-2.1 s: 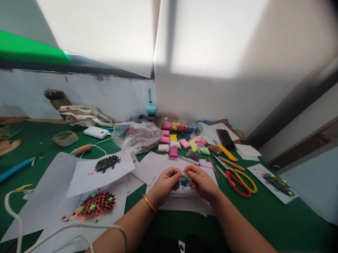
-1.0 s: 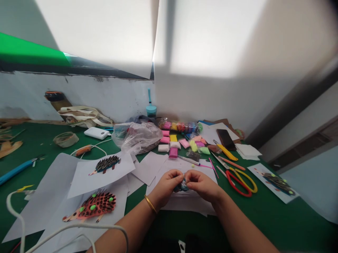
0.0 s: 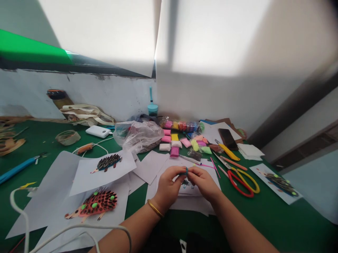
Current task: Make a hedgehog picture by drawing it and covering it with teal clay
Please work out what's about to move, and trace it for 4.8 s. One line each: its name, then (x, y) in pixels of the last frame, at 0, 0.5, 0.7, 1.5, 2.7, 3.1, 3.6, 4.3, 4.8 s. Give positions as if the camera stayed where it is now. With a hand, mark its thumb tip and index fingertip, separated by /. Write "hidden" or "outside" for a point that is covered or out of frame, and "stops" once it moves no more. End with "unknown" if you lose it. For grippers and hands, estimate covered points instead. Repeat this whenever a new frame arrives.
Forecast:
teal clay lump: (186, 172) (189, 175) (188, 174) (184, 176) (176, 171) (178, 166) (172, 166) (169, 164) (174, 167)
clear plastic clay wrapper: (186, 174) (189, 172) (188, 171) (186, 176) (186, 173) (187, 168) (185, 169) (188, 168) (185, 166)
left hand: (184, 174)/(186, 171) (186, 173)/(187, 171) (183, 170)/(184, 172) (182, 170)/(179, 176) (178, 170)/(177, 167) (176, 171)/(178, 164) (168, 163)/(168, 159) (167, 162)/(166, 157) (174, 166)/(175, 162)
right hand: (186, 173)/(184, 176) (192, 167)/(190, 171) (193, 169)/(190, 169) (190, 176)/(190, 175) (190, 178)/(191, 178) (192, 172)/(192, 172) (190, 170)/(191, 170) (191, 168)/(188, 167) (192, 171)/(186, 163)

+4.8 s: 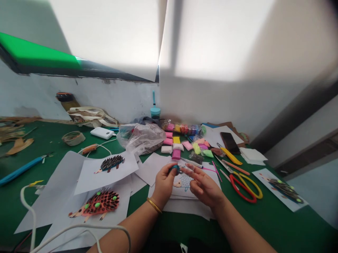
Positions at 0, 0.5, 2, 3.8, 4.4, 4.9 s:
clear plastic clay wrapper: (186, 169) (188, 171) (210, 167) (230, 164) (226, 163) (226, 163)
left hand: (176, 168)/(177, 164) (183, 172)/(183, 171) (172, 166)/(175, 163) (176, 168)/(181, 166) (175, 168)/(188, 166) (166, 168)/(185, 162)
right hand: (194, 173)/(188, 166) (190, 176)/(187, 170) (218, 165)/(217, 165) (239, 159)/(239, 160) (165, 201)/(162, 178) (162, 210)/(156, 183)

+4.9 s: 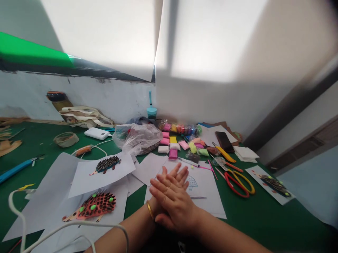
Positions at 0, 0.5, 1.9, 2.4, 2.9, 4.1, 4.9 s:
left hand: (164, 168)/(182, 162) (175, 174)/(186, 166) (164, 164)/(177, 157) (172, 167)/(181, 161) (163, 158)/(179, 154) unknown
right hand: (160, 209)/(153, 183) (166, 195)/(163, 170) (165, 219)/(156, 184) (172, 194)/(167, 168) (168, 186)/(161, 168) (165, 191)/(158, 171) (181, 174)/(180, 168)

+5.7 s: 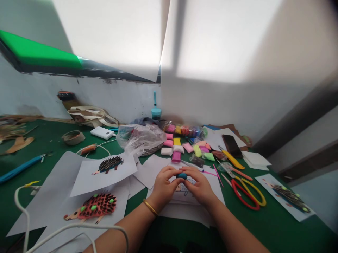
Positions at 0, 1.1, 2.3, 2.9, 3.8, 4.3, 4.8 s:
teal clay lump: (182, 176) (187, 170) hidden hidden hidden hidden hidden
left hand: (183, 178)/(184, 173) (178, 172)/(178, 176) (173, 165)/(189, 167) (172, 164)/(190, 166) (177, 167)/(195, 169) (171, 168)/(187, 167) (168, 188)/(173, 178)
right hand: (182, 180)/(180, 173) (189, 172)/(189, 163) (170, 192)/(166, 172) (165, 225)/(157, 186) (166, 214)/(161, 179) (164, 239)/(151, 201) (157, 234)/(151, 193)

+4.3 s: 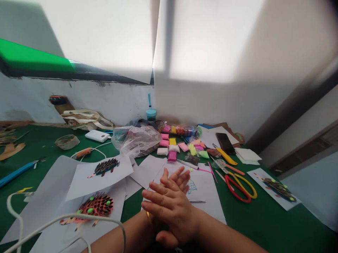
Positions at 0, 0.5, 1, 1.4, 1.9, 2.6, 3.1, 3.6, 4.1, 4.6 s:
teal clay lump: hidden hidden (156, 170) (158, 162) (162, 167) (162, 167) (163, 166) (163, 167) (166, 168) (174, 172)
paper with blue hedgehog outline: (192, 186) (192, 186) (192, 186) (180, 181) (179, 180) (175, 181) stops
tiny yellow-green clay ball: (192, 169) (192, 169) (192, 169) (193, 167) (194, 165) (200, 169) (203, 165) (203, 167) stops
left hand: (166, 167)/(182, 166) (163, 186)/(169, 177) (155, 161)/(158, 161) (161, 159)/(158, 155) (161, 161)/(162, 162) (165, 163)/(163, 162) (165, 164)/(165, 161) (167, 167)/(165, 160) (168, 170)/(167, 163) (178, 174)/(177, 170)
right hand: (159, 234)/(146, 199) (153, 231)/(147, 192) (200, 186)/(193, 176) (196, 189)/(189, 176) (199, 175)/(194, 167) (205, 165)/(200, 163) (204, 166)/(202, 166) (202, 167)/(201, 166) (204, 169)/(199, 166) (177, 180)/(175, 168)

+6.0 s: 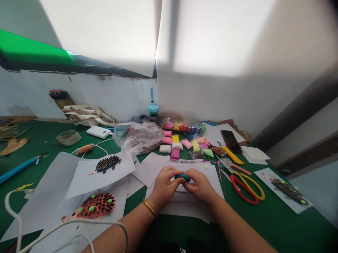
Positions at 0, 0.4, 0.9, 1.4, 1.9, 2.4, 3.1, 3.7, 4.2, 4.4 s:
left hand: (184, 178)/(185, 172) (185, 179)/(183, 164) (181, 175)/(179, 161) (184, 178)/(182, 163) (184, 178)/(183, 165) (181, 174)/(182, 173) (181, 175)/(183, 172) (178, 171)/(179, 164) (180, 173)/(181, 174) (177, 171)/(180, 165)
right hand: (181, 180)/(182, 183) (182, 177)/(179, 176) (183, 176)/(179, 176) (181, 179)/(179, 179) (181, 179)/(178, 180) (181, 180)/(179, 179) (182, 179)/(180, 175) (184, 176)/(183, 177) (183, 178)/(179, 177) (181, 178)/(179, 176)

